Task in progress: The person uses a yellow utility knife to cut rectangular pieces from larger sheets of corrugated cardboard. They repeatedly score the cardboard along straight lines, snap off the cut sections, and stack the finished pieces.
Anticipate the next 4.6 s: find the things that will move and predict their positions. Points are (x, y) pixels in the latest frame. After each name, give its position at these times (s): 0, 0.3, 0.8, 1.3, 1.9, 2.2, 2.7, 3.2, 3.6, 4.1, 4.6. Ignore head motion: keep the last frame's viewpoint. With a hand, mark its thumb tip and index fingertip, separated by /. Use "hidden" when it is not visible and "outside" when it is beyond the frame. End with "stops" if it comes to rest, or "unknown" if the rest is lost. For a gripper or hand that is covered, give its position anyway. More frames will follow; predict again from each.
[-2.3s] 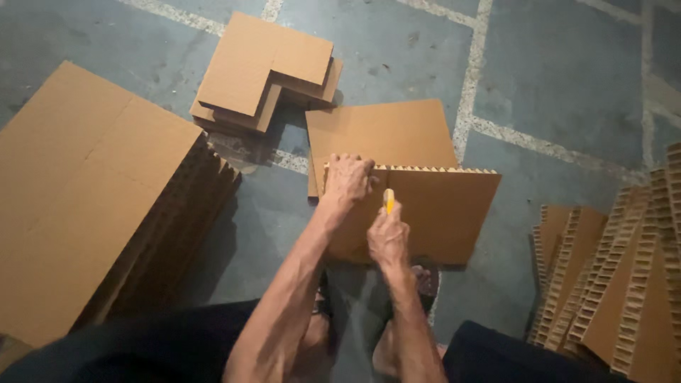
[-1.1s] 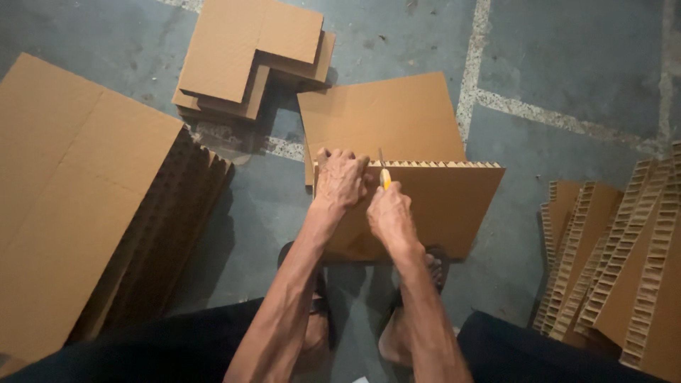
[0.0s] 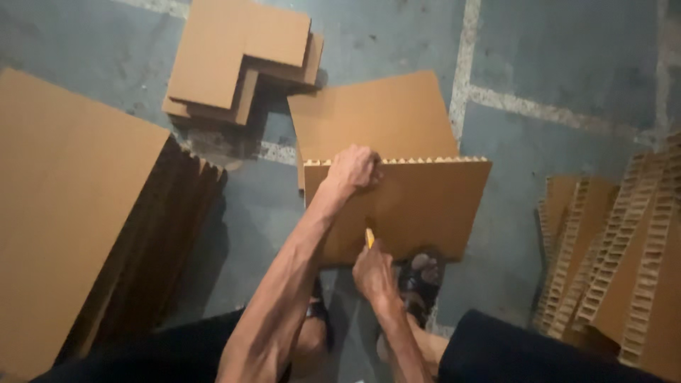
yellow utility knife: (369, 237) (386, 255) (510, 201) (459, 166) (391, 205) (393, 204) (388, 184) (381, 211) (376, 230) (396, 261) (460, 207)
honeycomb cardboard panel: (398, 211) (395, 204) (428, 140) (406, 216) (410, 214) (412, 214) (410, 212) (408, 211) (406, 210) (400, 197) (401, 162)
left hand: (375, 170)/(376, 162) (372, 170)/(372, 164) (346, 152)/(303, 111) (358, 192)/(357, 169) (353, 188)/(353, 167) (354, 186)/(353, 167) (351, 188)/(350, 167) (349, 187)/(349, 168) (362, 190)/(358, 168) (369, 181)/(365, 156) (348, 137)/(341, 140)
right hand: (363, 245)/(371, 244) (386, 257)/(392, 258) (470, 204)/(484, 216) (444, 176)/(462, 150) (389, 213)/(394, 197) (388, 213)/(395, 197) (384, 193)/(391, 197) (371, 232)/(377, 226) (369, 245)/(373, 244) (392, 260)/(394, 267) (434, 199)/(448, 197)

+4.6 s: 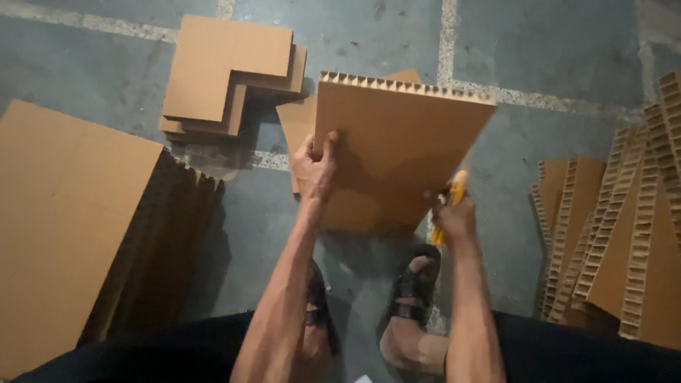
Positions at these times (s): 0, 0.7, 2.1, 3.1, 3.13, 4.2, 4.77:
yellow utility knife: (455, 194) (375, 202) (371, 201) (371, 210) (371, 209) (365, 229) (440, 183)
honeycomb cardboard panel: (392, 154) (375, 169) (369, 172) (368, 171) (369, 172) (370, 167) (376, 166)
left hand: (335, 133)/(330, 137) (323, 138)/(317, 151) (315, 145)/(315, 167) (315, 143)/(313, 164) (315, 143)/(312, 164) (313, 140)/(309, 159) (349, 159)/(322, 139)
right hand: (429, 188)/(442, 185) (370, 205)/(371, 199) (365, 210)/(369, 215) (365, 212)/(365, 216) (364, 211)/(368, 211) (361, 241)/(364, 245) (416, 180)/(428, 180)

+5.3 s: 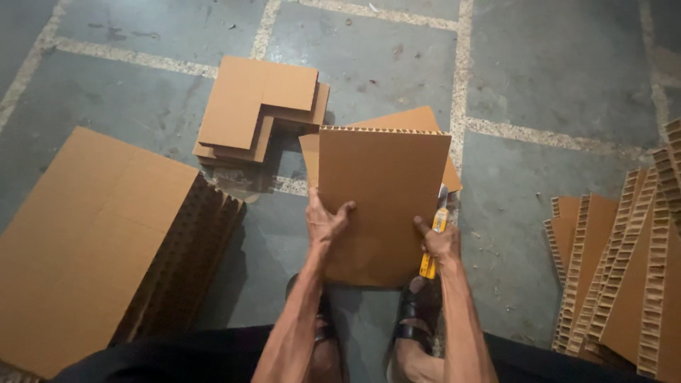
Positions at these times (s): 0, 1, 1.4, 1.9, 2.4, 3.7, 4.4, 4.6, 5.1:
yellow utility knife: (438, 223) (381, 216) (378, 229) (386, 265) (456, 230) (429, 226) (377, 236) (375, 229) (374, 222)
left hand: (351, 200)/(323, 187) (328, 167)/(330, 180) (325, 171)/(325, 181) (337, 181)/(324, 183) (345, 189)/(325, 190) (316, 166)/(315, 181) (308, 164)/(315, 183) stops
right hand: (417, 219)/(425, 227) (376, 215)/(379, 217) (374, 234)/(378, 234) (382, 271)/(383, 269) (423, 214)/(445, 207) (415, 217)/(429, 212) (372, 234)/(373, 230) (368, 235)/(372, 228) (370, 226)/(372, 229)

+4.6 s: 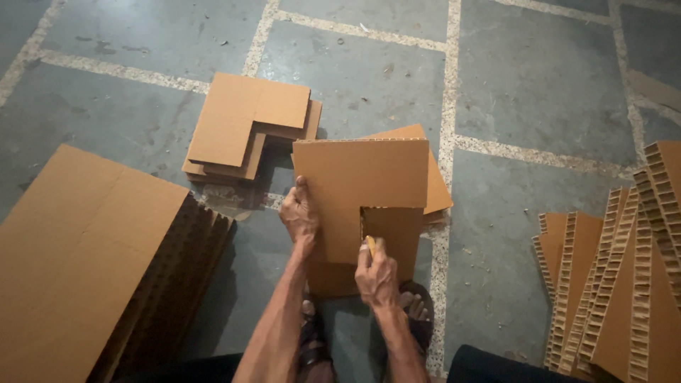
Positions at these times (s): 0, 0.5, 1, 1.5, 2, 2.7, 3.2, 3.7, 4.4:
yellow utility knife: (370, 245) (369, 238) (370, 233) (368, 272) (433, 271) (387, 316) (369, 314) (385, 318) (391, 300)
honeycomb cardboard panel: (365, 215) (367, 213) (367, 210) (386, 247) (386, 247) (418, 253) (394, 244) (396, 235) (225, 115)
L-shaped cardboard piece: hidden hidden hidden (347, 186) (324, 170) (354, 246) (345, 280) (363, 286) hidden
left hand: (303, 180)/(311, 202) (304, 179)/(310, 200) (303, 180)/(309, 199) (296, 179)/(301, 191) (279, 171)/(283, 190) (362, 208)/(339, 197) (370, 250)/(367, 236) (378, 262)/(364, 238) (269, 145)/(250, 167)
right hand: (363, 251)/(367, 244) (365, 241)/(367, 245) (368, 235)/(369, 240) (366, 281)/(370, 283) (416, 269)/(416, 258) (404, 281)/(402, 289) (375, 286)/(373, 292) (391, 284)/(390, 291) (388, 279)/(383, 278)

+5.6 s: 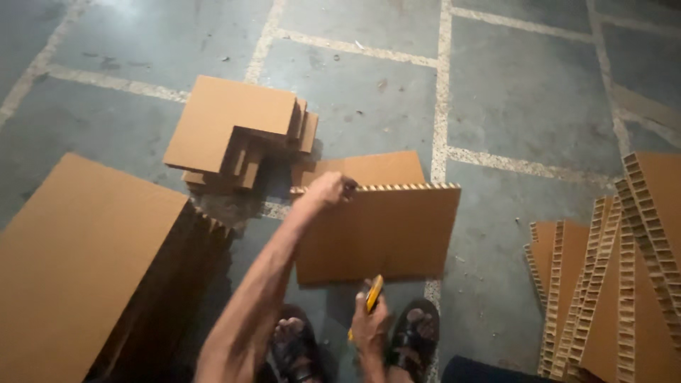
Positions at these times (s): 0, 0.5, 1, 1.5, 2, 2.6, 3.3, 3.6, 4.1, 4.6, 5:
yellow utility knife: (372, 296) (360, 253) (360, 242) (361, 246) (364, 268) (362, 276) (444, 242) (421, 215) (436, 223) (360, 252) (358, 233)
rectangular honeycomb cardboard sheet: (378, 234) (377, 275) (377, 271) (379, 267) (382, 271) (378, 269) (377, 204) (374, 254) (382, 286) (381, 280) (381, 277)
left hand: (348, 194)/(356, 184) (343, 235)/(327, 223) (343, 233)/(330, 221) (343, 233)/(330, 220) (342, 230)/(330, 219) (339, 228)/(326, 217) (323, 218)/(284, 194) (351, 240)/(325, 186) (345, 239)/(341, 219) stops
right hand: (363, 294)/(369, 283) (357, 261)/(362, 252) (354, 250)/(362, 251) (356, 258)/(365, 256) (358, 284)/(368, 280) (359, 291)/(369, 285) (417, 253)/(437, 260) (424, 240)/(427, 216) (422, 225)/(438, 205) (356, 262)/(361, 250) (353, 245)/(361, 247)

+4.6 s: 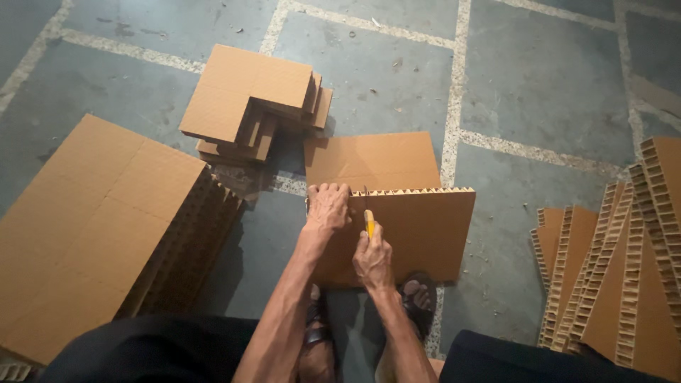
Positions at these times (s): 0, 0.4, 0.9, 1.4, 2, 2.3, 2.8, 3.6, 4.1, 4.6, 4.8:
yellow utility knife: (369, 222) (367, 206) (368, 238) (366, 259) (420, 265) (448, 230) (377, 242) (377, 231) (376, 232) (373, 268) (373, 271)
rectangular honeycomb cardboard sheet: (394, 237) (394, 236) (395, 234) (392, 236) (385, 215) (380, 202) (368, 217) (370, 215) (368, 216) (365, 212) (361, 208)
left hand: (351, 216)/(345, 195) (350, 215)/(345, 195) (350, 214)/(347, 194) (373, 201)/(371, 193) (355, 191)/(351, 179) (343, 201)/(336, 190) (323, 174)/(320, 196) (323, 174)/(319, 200) (320, 176)/(318, 198) (316, 173)/(316, 196) (316, 171)/(316, 193)
right hand: (365, 231)/(369, 220) (362, 216)/(369, 220) (361, 253)/(369, 252) (360, 271)/(369, 268) (406, 268)/(410, 271) (422, 228)/(433, 226) (372, 246)/(380, 244) (372, 241)/(378, 239) (371, 242)/(376, 243) (367, 281)/(373, 281) (372, 278)/(372, 288)

